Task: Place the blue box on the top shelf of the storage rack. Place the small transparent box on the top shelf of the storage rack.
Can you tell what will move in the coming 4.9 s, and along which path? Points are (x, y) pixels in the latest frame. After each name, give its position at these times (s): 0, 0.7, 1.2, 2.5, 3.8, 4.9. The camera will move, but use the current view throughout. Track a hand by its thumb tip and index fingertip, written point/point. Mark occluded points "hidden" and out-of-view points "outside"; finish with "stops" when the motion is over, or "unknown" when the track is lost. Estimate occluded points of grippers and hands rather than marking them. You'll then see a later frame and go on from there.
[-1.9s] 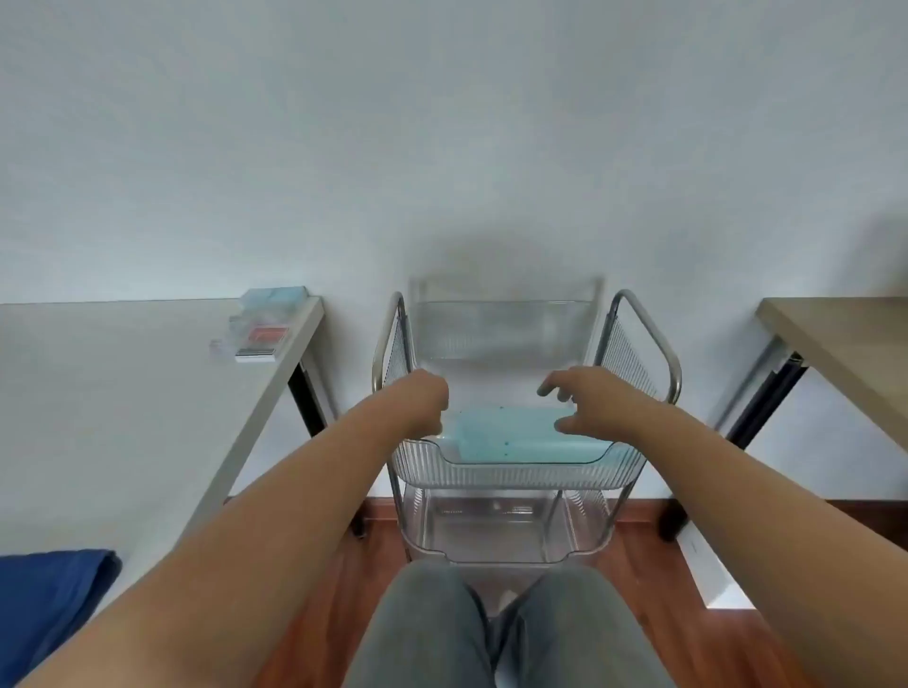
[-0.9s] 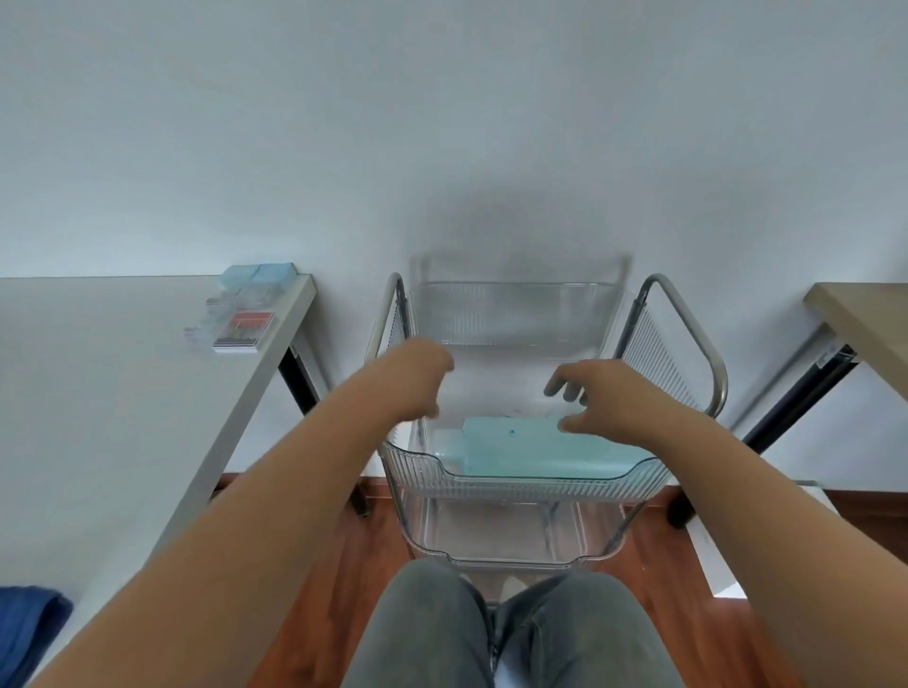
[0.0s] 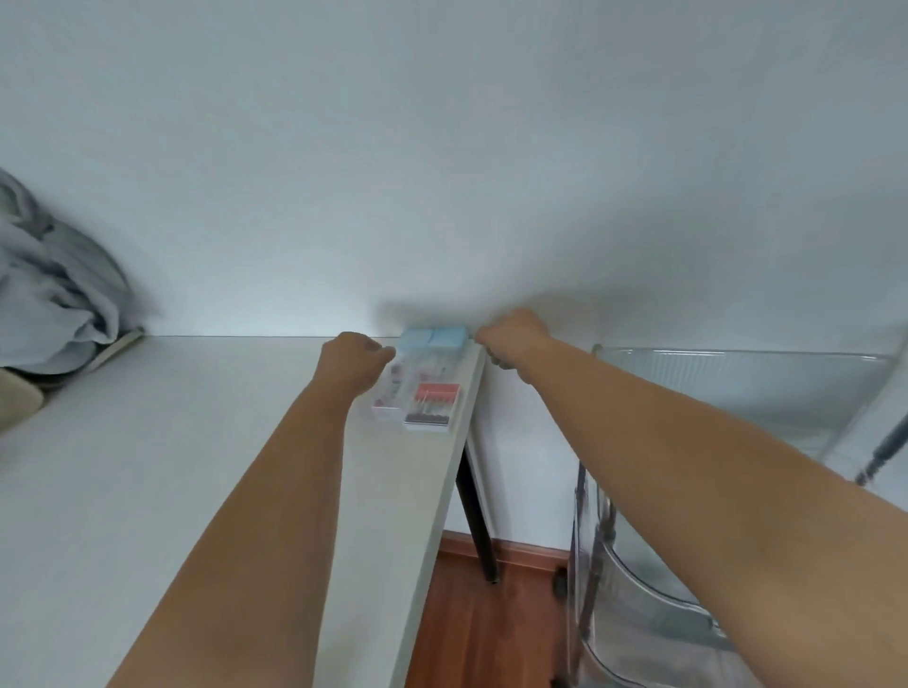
small light blue box: (416, 338) (436, 333) (448, 311) (766, 352) (810, 445) (799, 448)
small light blue box: (448, 338) (457, 338) (473, 339) (852, 350) (839, 451) (844, 453)
left hand: (388, 350)/(383, 368) (437, 343)/(416, 350) (427, 326)/(426, 315) (743, 354)/(735, 337) (775, 453)/(771, 454) (410, 351)/(409, 333)
right hand: (479, 339)/(487, 346) (446, 347)/(471, 349) (475, 346)/(483, 343) (856, 348)/(832, 332) (865, 434)/(852, 431) (508, 359)/(488, 355)

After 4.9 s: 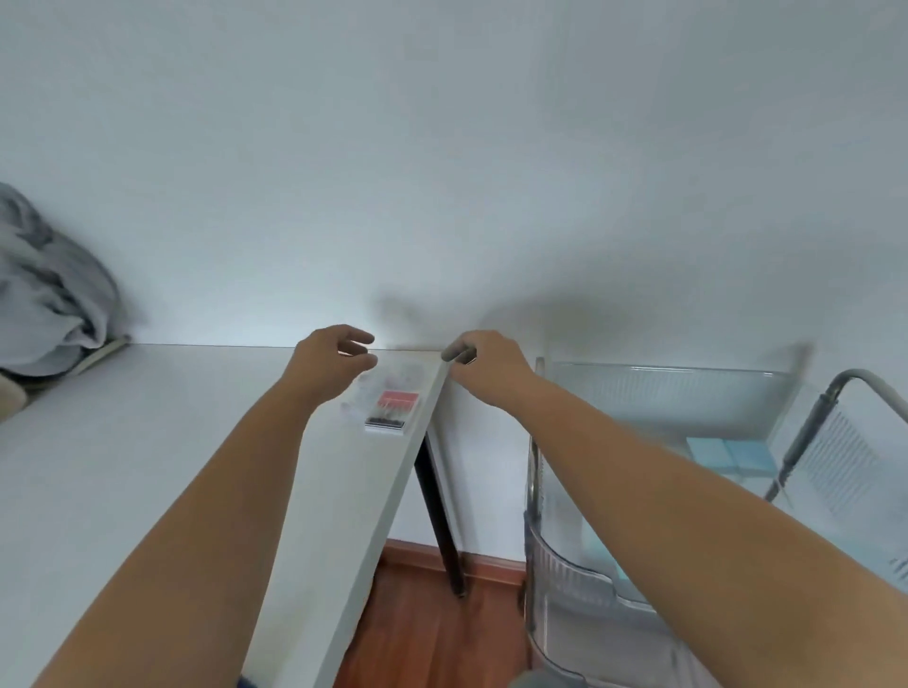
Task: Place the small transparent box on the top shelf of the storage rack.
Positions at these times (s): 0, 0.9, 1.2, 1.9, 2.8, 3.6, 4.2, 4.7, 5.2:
small transparent box: (372, 377) (385, 349) (409, 316) (646, 407) (650, 459) hidden hidden (635, 445) (635, 445)
small transparent box: (406, 376) (410, 352) (448, 328) (682, 448) (686, 457) (675, 453) stops
clear box with red label: (392, 411) (392, 411) (392, 411) (392, 411) (392, 411) (392, 411) (392, 411) (385, 414) (411, 409)
left hand: (374, 357)/(375, 342) (377, 341)/(365, 343) (404, 309)/(387, 296) (645, 424)/(643, 397) (644, 482)/(643, 443) (659, 433)/(661, 404) (404, 392)/(409, 370) (345, 435)/(360, 382) (377, 438)/(374, 388)
right hand: (459, 366)/(442, 362) (396, 364)/(409, 339) (446, 351)/(448, 313) (689, 470)/(665, 424) (682, 465)/(672, 441) (678, 436)/(674, 406) (485, 378)/(469, 357) (383, 442)/(382, 400) (414, 434)/(400, 394)

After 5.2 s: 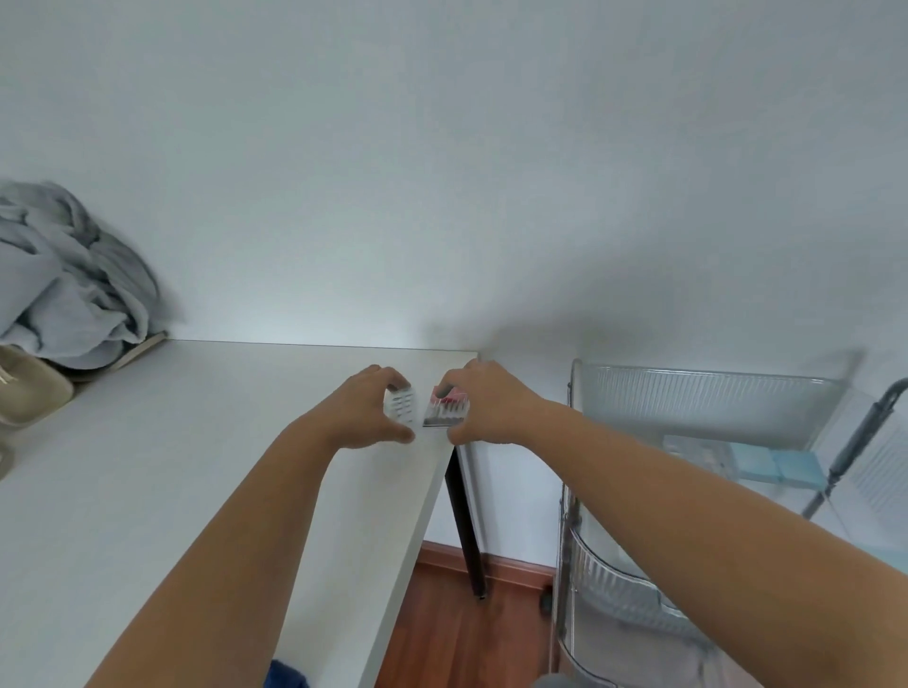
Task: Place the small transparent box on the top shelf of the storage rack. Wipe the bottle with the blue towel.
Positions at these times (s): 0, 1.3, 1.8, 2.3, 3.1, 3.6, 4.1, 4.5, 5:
small transparent box: (402, 406) (659, 457) (663, 451) (667, 443) (651, 450) stops
clear box with red label: (445, 409) (737, 442) (699, 454) (710, 446) stops
pale turquoise plastic bottle: (721, 570) (721, 570) (721, 570) (721, 570) (721, 570) (721, 570) (721, 570) (721, 570) (729, 549)
dark blue towel: (284, 677) (284, 677) (284, 677) (284, 677) (284, 677) outside (332, 659) (657, 560) outside
left hand: (412, 436)/(409, 386) (655, 477)/(641, 434) (655, 472)/(658, 433) (665, 471)/(657, 421) (388, 484)/(394, 458) (236, 633)/(241, 639) (267, 588)/(273, 599) (634, 453)/(614, 457) (646, 571)/(624, 520)
right hand: (450, 433)/(436, 393) (728, 454)/(734, 440) (699, 469)/(715, 453) (712, 451)/(718, 426) (474, 482)/(461, 489) (261, 672)/(293, 618) outside/(321, 666) (703, 544)/(682, 561) outside

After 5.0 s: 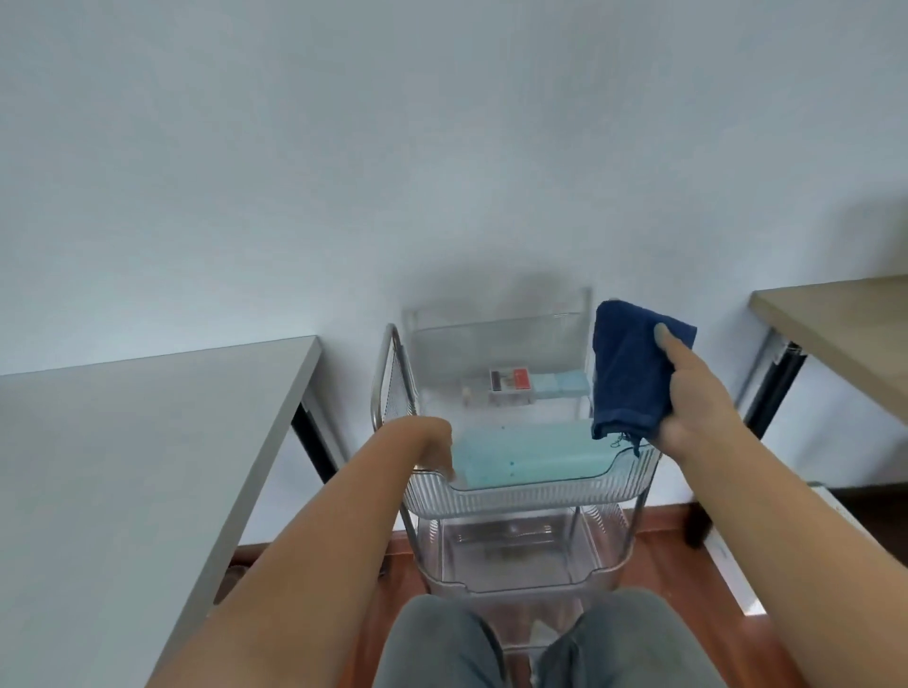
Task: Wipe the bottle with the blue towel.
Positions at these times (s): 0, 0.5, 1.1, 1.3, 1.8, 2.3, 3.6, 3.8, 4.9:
pale turquoise plastic bottle: (533, 454) (533, 446) (506, 395) (528, 408) (525, 371) (561, 397) (557, 387) (555, 389) (556, 380)
dark blue towel: (633, 372) (636, 385) (530, 387) (542, 374) (546, 379) (570, 355) (566, 392) (566, 374) (559, 372)
left hand: (453, 475)/(442, 445) (454, 455)/(453, 425) (526, 357)/(493, 346) (519, 368)/(506, 334) (518, 336)/(519, 301) (527, 335)/(540, 309) (536, 322)/(527, 321) (536, 328)/(521, 326) (527, 333)/(509, 328)
right hand: (646, 325)/(628, 348) (653, 341)/(632, 355) (533, 354)/(509, 348) (522, 322)/(508, 359) (555, 349)/(533, 352) (536, 314)/(520, 336) (569, 352)/(550, 348) (560, 325)/(540, 346) (522, 316)/(518, 338)

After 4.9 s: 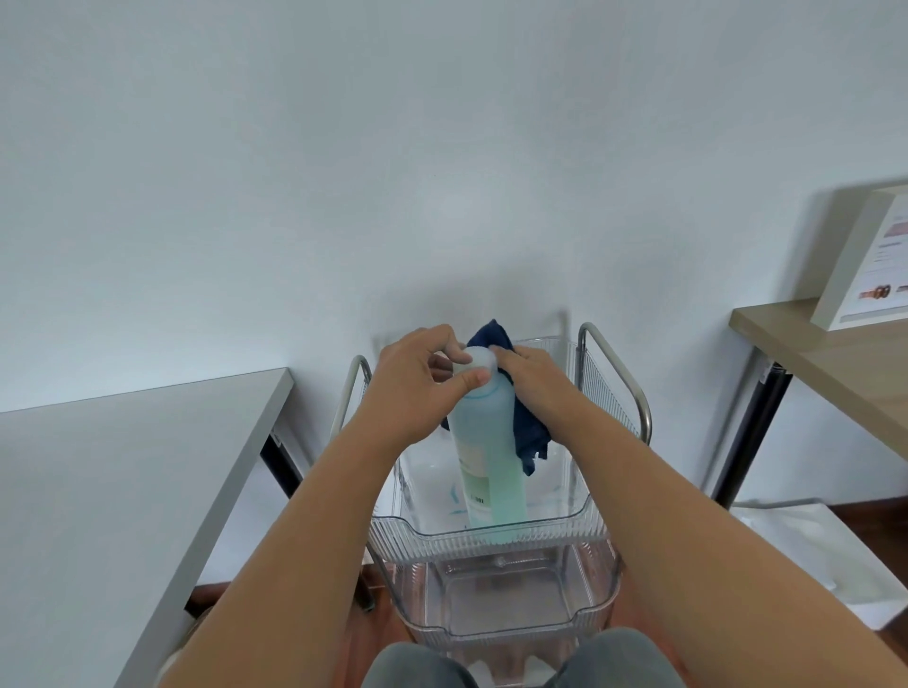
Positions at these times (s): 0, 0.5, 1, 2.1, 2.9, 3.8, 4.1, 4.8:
pale turquoise plastic bottle: (487, 447) (514, 512) (514, 512) (514, 512) (514, 512) (514, 512) (514, 512) (458, 421)
dark blue towel: (522, 411) (568, 372) (574, 365) (584, 440) (551, 309) (527, 454) (518, 464) (506, 471)
left hand: (487, 372)/(467, 367) (564, 362)/(549, 347) (566, 418)/(559, 401) (537, 389)/(558, 399) (522, 315)/(544, 292) (476, 473)/(503, 460) (470, 470)/(494, 457) (476, 369)/(498, 346)
right hand: (486, 350)/(483, 373) (566, 315)/(550, 312) (578, 316)/(576, 318) (594, 311)/(584, 319) (551, 136)/(539, 139) (504, 357)/(507, 353) (522, 368)/(513, 376) (518, 394)/(495, 373)

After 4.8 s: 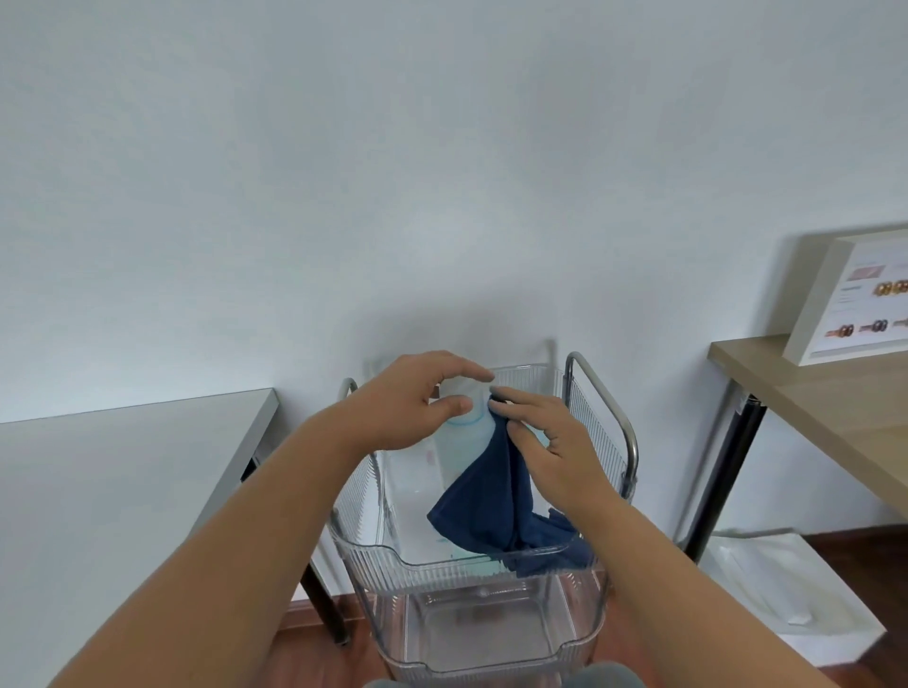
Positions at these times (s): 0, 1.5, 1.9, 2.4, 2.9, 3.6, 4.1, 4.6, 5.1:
pale turquoise plastic bottle: (464, 454) (472, 470) (478, 456) (473, 459) (458, 465) (455, 472) (445, 459) (437, 467) (434, 486)
dark blue towel: (497, 499) (501, 503) (488, 501) (513, 481) (500, 495) (500, 495) (492, 496) (490, 497) (492, 505)
left hand: (470, 397)/(492, 375) (477, 413)/(470, 370) (480, 399)/(462, 370) (463, 394)/(473, 366) (466, 395)/(471, 373) (476, 404)/(458, 358) (481, 394)/(441, 358) (482, 392)/(439, 364) (487, 393)/(434, 368)
right hand: (510, 423)/(488, 401) (501, 420)/(481, 404) (493, 438)/(497, 406) (502, 393)/(504, 380) (498, 423)/(490, 393) (492, 411)/(485, 394) (499, 431)/(487, 420) (495, 445)/(486, 422) (498, 435)/(486, 433)

